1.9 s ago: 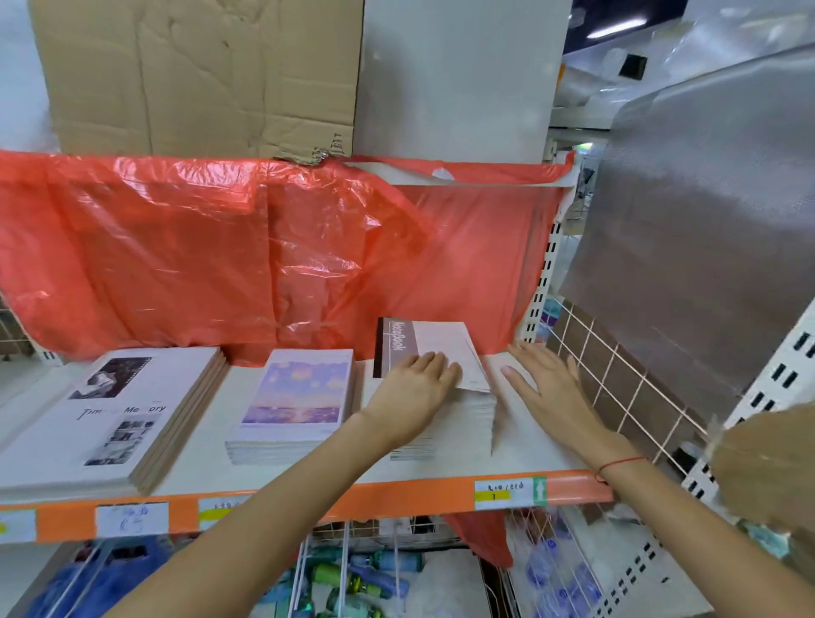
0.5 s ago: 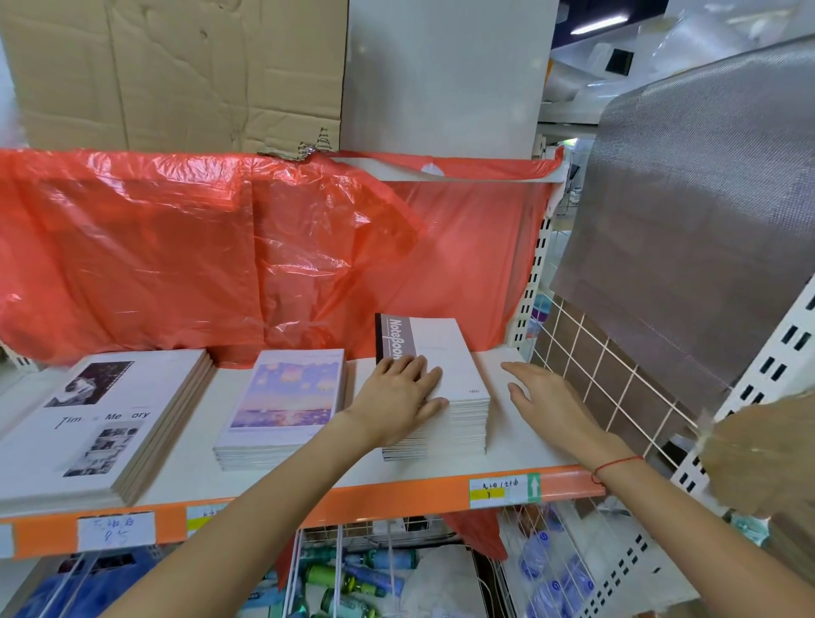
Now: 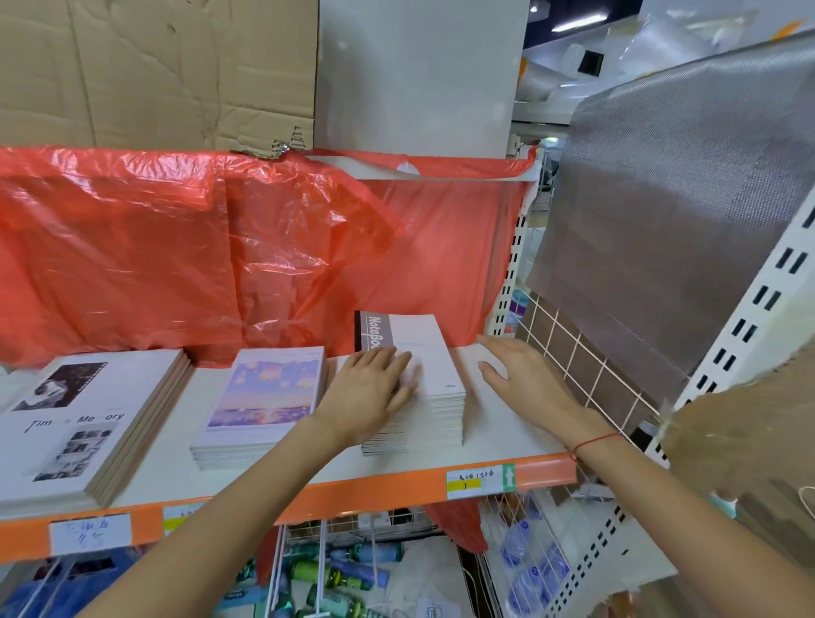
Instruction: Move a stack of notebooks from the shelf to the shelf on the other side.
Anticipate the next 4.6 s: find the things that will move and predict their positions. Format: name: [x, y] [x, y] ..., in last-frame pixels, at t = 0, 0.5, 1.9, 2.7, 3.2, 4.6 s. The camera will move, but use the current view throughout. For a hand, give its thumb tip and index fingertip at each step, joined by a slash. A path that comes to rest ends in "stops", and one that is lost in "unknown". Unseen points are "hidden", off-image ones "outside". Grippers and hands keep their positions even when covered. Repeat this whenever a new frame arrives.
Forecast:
gray-banded white notebook: [409, 353] [399, 339] stops
left hand: [409, 383]/[397, 371] [260, 420]/[259, 397] outside outside outside outside
right hand: [482, 359]/[477, 332] [348, 379]/[344, 344] outside outside outside outside

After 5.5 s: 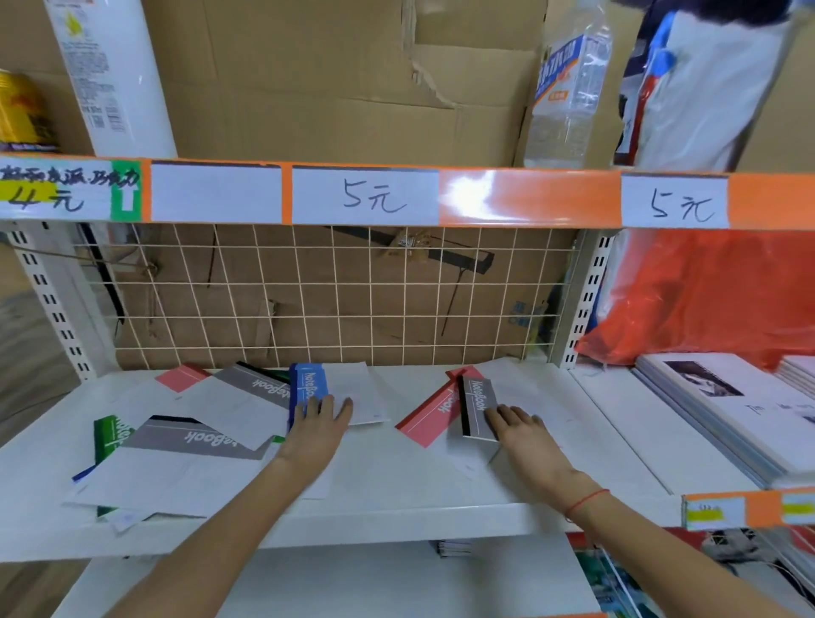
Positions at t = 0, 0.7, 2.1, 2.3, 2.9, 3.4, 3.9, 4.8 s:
gray-banded white notebook: [507, 405] [767, 425] outside outside outside outside outside outside
blue-banded white notebook: [336, 392] [556, 379] outside outside outside outside outside outside
left hand: [289, 482]/[324, 429] [520, 455]/[572, 408] outside outside outside outside outside outside
right hand: [511, 441]/[489, 407] [805, 494]/[738, 427] outside outside outside outside outside outside

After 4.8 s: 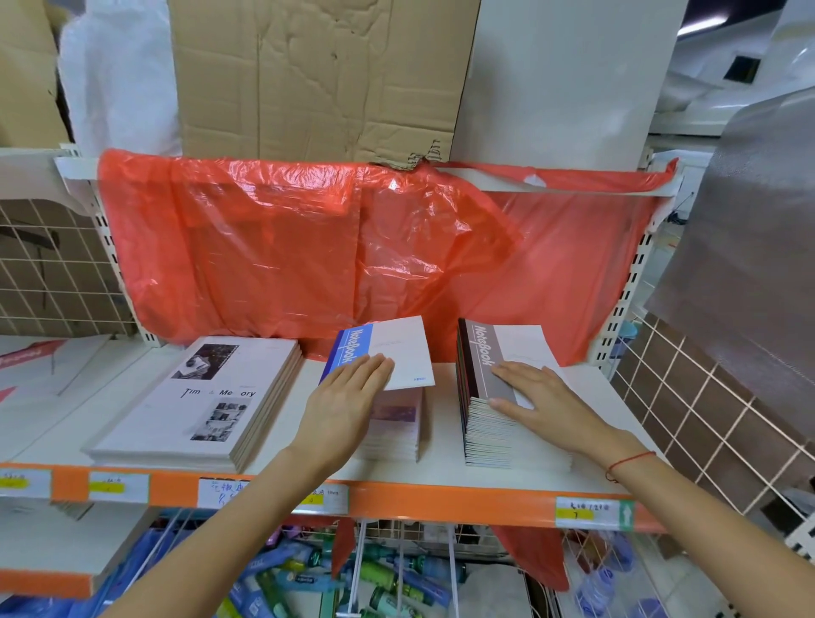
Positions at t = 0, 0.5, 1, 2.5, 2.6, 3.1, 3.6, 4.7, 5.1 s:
gray-banded white notebook: [512, 362] [541, 389] hidden hidden hidden hidden hidden hidden hidden
blue-banded white notebook: [379, 354] [504, 337] [514, 364] [517, 366] [516, 365] [508, 360] stops
red-banded white notebook: [36, 363] [36, 363] [36, 363] [36, 363] [36, 363] [36, 363] [36, 363] [36, 363] [39, 389]
left hand: [357, 393]/[383, 365] [483, 366]/[509, 344] [529, 407]/[525, 382] [524, 403]/[530, 381] [524, 404]/[529, 381] [440, 383]/[434, 363] [132, 442]/[147, 425] outside outside
right hand: [493, 400]/[489, 362] [584, 362]/[588, 343] [599, 380]/[597, 359] [578, 402]/[572, 412] [580, 400]/[572, 407] [527, 355]/[518, 330] [264, 407]/[261, 383] outside outside

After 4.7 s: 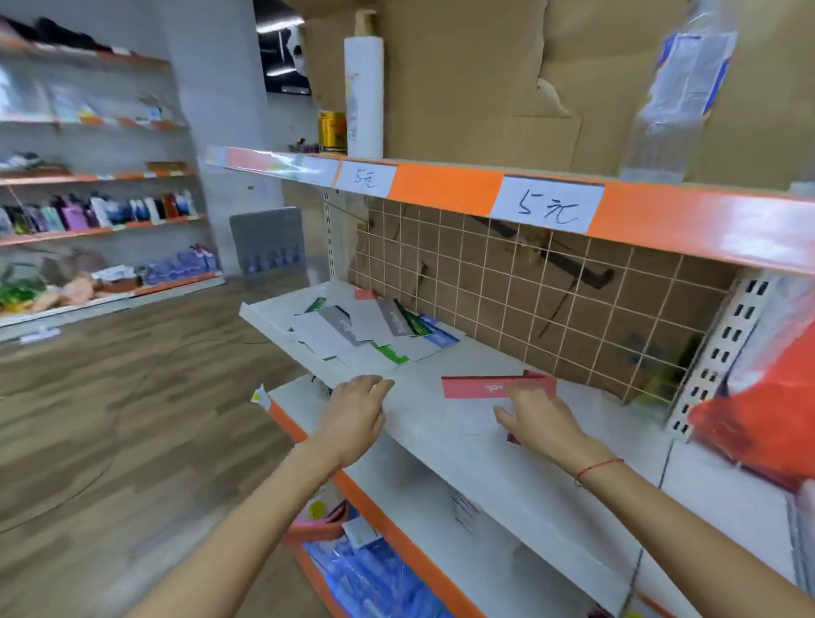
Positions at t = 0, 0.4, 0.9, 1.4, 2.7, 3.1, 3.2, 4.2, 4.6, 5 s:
gray-banded white notebook: [372, 319] [372, 319] [378, 318] [375, 328] [411, 334] [445, 341] [458, 343] outside outside outside
red-banded white notebook: [494, 400] [498, 407] [525, 412] [526, 411] [566, 412] [585, 409] [598, 415] hidden hidden hidden
left hand: [378, 405]/[386, 381] [349, 370]/[371, 352] [354, 326]/[376, 313] [389, 334]/[404, 331] [382, 346]/[414, 336] [393, 358]/[432, 349] [408, 354]/[450, 351] outside outside outside
right hand: [498, 403]/[505, 395] [477, 382]/[486, 384] [443, 391]/[473, 387] [446, 382]/[463, 384] [511, 419]/[523, 397] [549, 459]/[548, 411] [563, 469]/[559, 412] unknown

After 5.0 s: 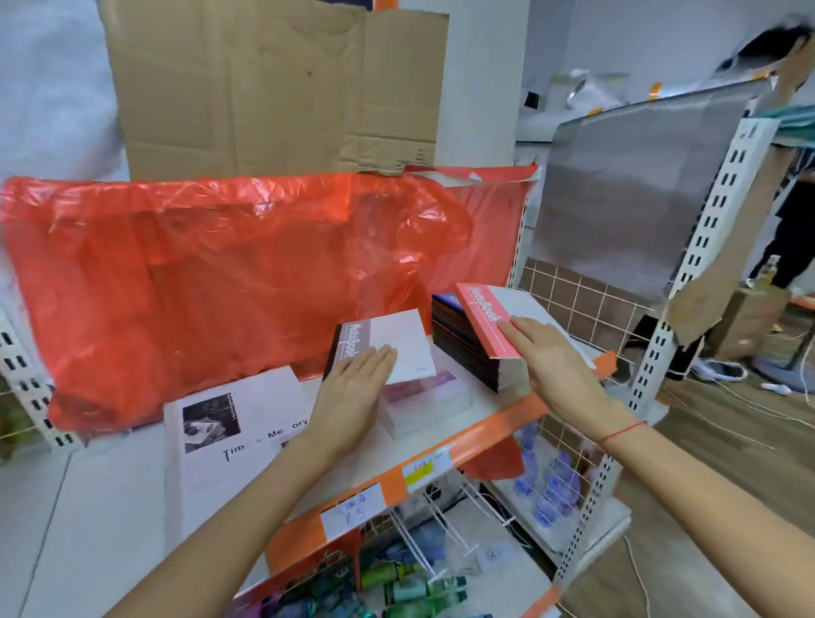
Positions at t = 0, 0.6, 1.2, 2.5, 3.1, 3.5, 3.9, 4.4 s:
gray-banded white notebook: [382, 349] [435, 333] [437, 322] [457, 323] [483, 304] [540, 292] [551, 296] [542, 297]
red-banded white notebook: [516, 322] [517, 286] [519, 304] [515, 303] [515, 304] [539, 318] hidden hidden
left hand: [359, 386]/[384, 362] [400, 393]/[420, 343] [404, 391]/[417, 339] [432, 368]/[426, 338] [448, 361]/[458, 320] [512, 314]/[511, 308] [558, 324]/[515, 313] [553, 319]/[510, 315]
right hand: [549, 370]/[509, 323] [560, 319]/[520, 289] [525, 333]/[500, 312] [519, 333]/[488, 314] [526, 316]/[502, 303] [566, 296]/[551, 290] [571, 306]/[553, 297] [566, 315]/[552, 304]

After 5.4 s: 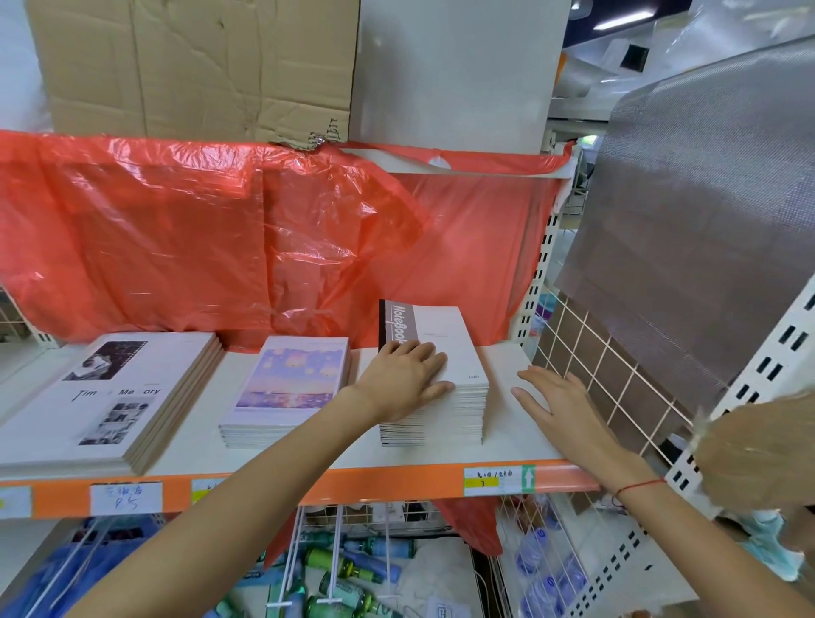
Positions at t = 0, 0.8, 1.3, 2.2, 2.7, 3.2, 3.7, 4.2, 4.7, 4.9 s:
gray-banded white notebook: [430, 345] [397, 352] hidden hidden hidden hidden hidden hidden hidden hidden
left hand: [452, 381]/[440, 355] [41, 438]/[48, 432] outside outside outside outside outside outside outside outside
right hand: [515, 388]/[516, 371] [198, 384]/[214, 364] outside outside outside outside outside outside outside outside

